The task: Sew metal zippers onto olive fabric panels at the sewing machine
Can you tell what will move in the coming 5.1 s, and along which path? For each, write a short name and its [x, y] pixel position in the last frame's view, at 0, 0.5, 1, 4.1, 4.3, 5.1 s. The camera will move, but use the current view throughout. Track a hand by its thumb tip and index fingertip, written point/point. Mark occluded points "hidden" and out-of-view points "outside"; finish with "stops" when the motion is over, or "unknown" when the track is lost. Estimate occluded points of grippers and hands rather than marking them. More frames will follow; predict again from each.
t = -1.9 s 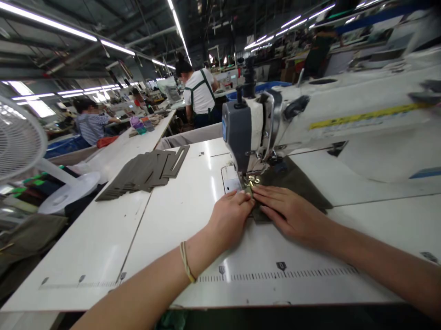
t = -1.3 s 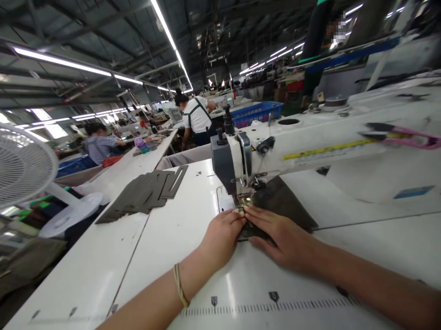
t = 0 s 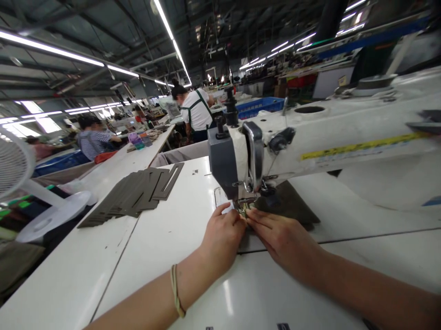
olive fabric panel with metal zipper: [279, 203] [277, 204] [273, 201] [299, 238] [295, 239] [293, 237]
left hand: [241, 223]/[245, 227] [241, 231]/[247, 230] [241, 219]/[243, 220] [244, 232]/[246, 225] [239, 224]/[243, 222] [242, 223]/[245, 222]
right hand: [260, 225]/[244, 220] [270, 229]/[250, 222] [265, 215]/[246, 214] unknown

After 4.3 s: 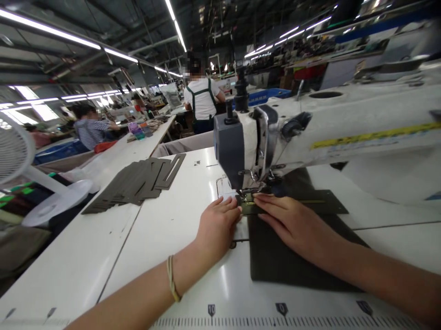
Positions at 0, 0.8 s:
right hand: [269, 214]/[259, 207] [260, 208]/[247, 205]

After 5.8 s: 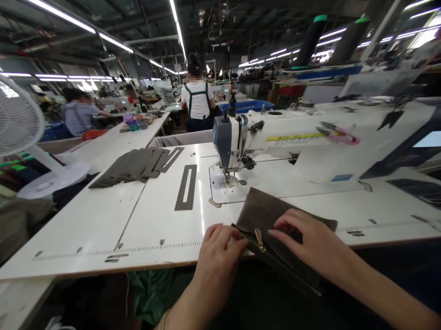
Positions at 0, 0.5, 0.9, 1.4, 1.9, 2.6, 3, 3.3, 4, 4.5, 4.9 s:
olive fabric panel with metal zipper: [279, 229] [282, 221] [358, 252] [263, 224] [270, 213] [260, 208] [261, 211] [262, 211] [259, 215] [262, 220] [263, 216]
olive slotted zipper frame strip: [187, 187] [187, 187] [187, 187] [187, 187] [187, 187] [187, 187] [187, 187] [187, 183] [205, 229] [207, 232] [230, 216]
left hand: [241, 244]/[250, 241] [271, 244]/[276, 225] [287, 222]/[294, 236] [244, 243]/[241, 201] [248, 242]/[237, 194] [251, 240]/[237, 193] [246, 246]/[242, 230] [207, 218]/[202, 195] [203, 265]/[210, 223] [195, 226]/[209, 217] [216, 201]/[226, 193]
right hand: [273, 228]/[279, 231] [280, 240]/[281, 251] unknown

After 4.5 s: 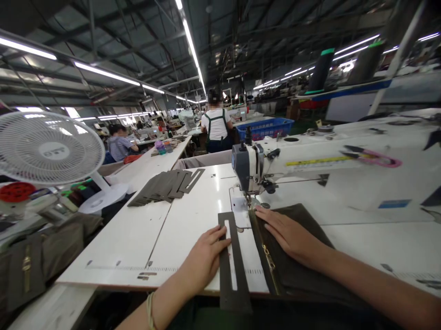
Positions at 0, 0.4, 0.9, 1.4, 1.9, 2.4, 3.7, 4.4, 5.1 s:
olive fabric panel with metal zipper: [293, 249] [293, 245] [295, 239] [298, 232] [298, 234] [293, 236] [286, 220] [287, 220] [290, 223]
olive slotted zipper frame strip: [232, 257] [254, 241] [263, 255] [256, 248] [254, 249] [262, 249] [265, 237] stops
left hand: [219, 249]/[233, 240] [240, 224]/[249, 216] [255, 228]/[259, 227] [255, 226]/[259, 220] [256, 226]/[260, 221] [257, 228]/[262, 225] [254, 216]/[258, 212] [256, 217]/[258, 214] [253, 214]/[256, 211]
right hand: [267, 228]/[255, 218] [271, 236]/[257, 221] [271, 232]/[259, 214] [266, 230]/[256, 211] [266, 231]/[257, 210] [273, 238]/[257, 218] [271, 221]/[256, 204] [273, 222]/[256, 205] [267, 215]/[255, 204]

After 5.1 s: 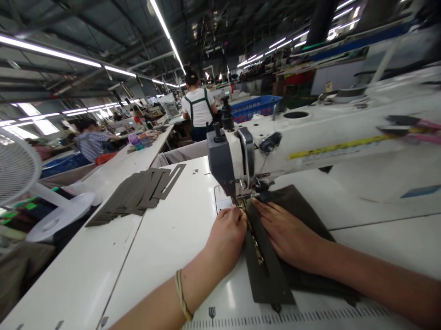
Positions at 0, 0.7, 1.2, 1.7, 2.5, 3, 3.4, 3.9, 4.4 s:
olive fabric panel with metal zipper: [293, 237] [293, 238] [291, 236] [289, 226] [280, 210] [276, 214] [276, 214] [278, 221] [282, 218]
olive slotted zipper frame strip: [258, 247] [251, 239] [253, 239] [252, 232] [247, 217] [252, 221] [255, 222] [259, 221] [257, 219]
left hand: [243, 225]/[248, 220] [246, 249]/[252, 240] [248, 251]/[253, 241] [247, 241]/[251, 233] [239, 229]/[245, 223] [238, 238]/[248, 224] [245, 234]/[251, 224] [248, 233]/[253, 224] [247, 231]/[253, 223]
right hand: [261, 226]/[245, 211] [279, 295]/[256, 281] [277, 292]/[257, 280] [271, 272]/[256, 267] [252, 232]/[251, 229] [254, 206]/[254, 209] [256, 207]/[256, 211] [258, 205]/[258, 205] [254, 198]/[259, 205]

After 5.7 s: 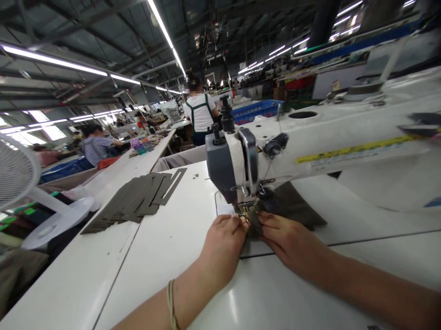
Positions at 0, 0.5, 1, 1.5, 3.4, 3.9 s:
olive fabric panel with metal zipper: [288, 207] [284, 207] [280, 204] [279, 202] [297, 247] [305, 246]
olive slotted zipper frame strip: [253, 218] [251, 218] [249, 215] [247, 214] [294, 235] [292, 218]
left hand: [246, 233]/[252, 230] [242, 235]/[248, 235] [241, 227]/[245, 227] [240, 227]/[243, 227] [277, 305]/[284, 292] outside/[349, 287]
right hand: [263, 233]/[248, 234] [271, 238]/[261, 241] [267, 225]/[253, 229] [262, 225]/[252, 228] unknown

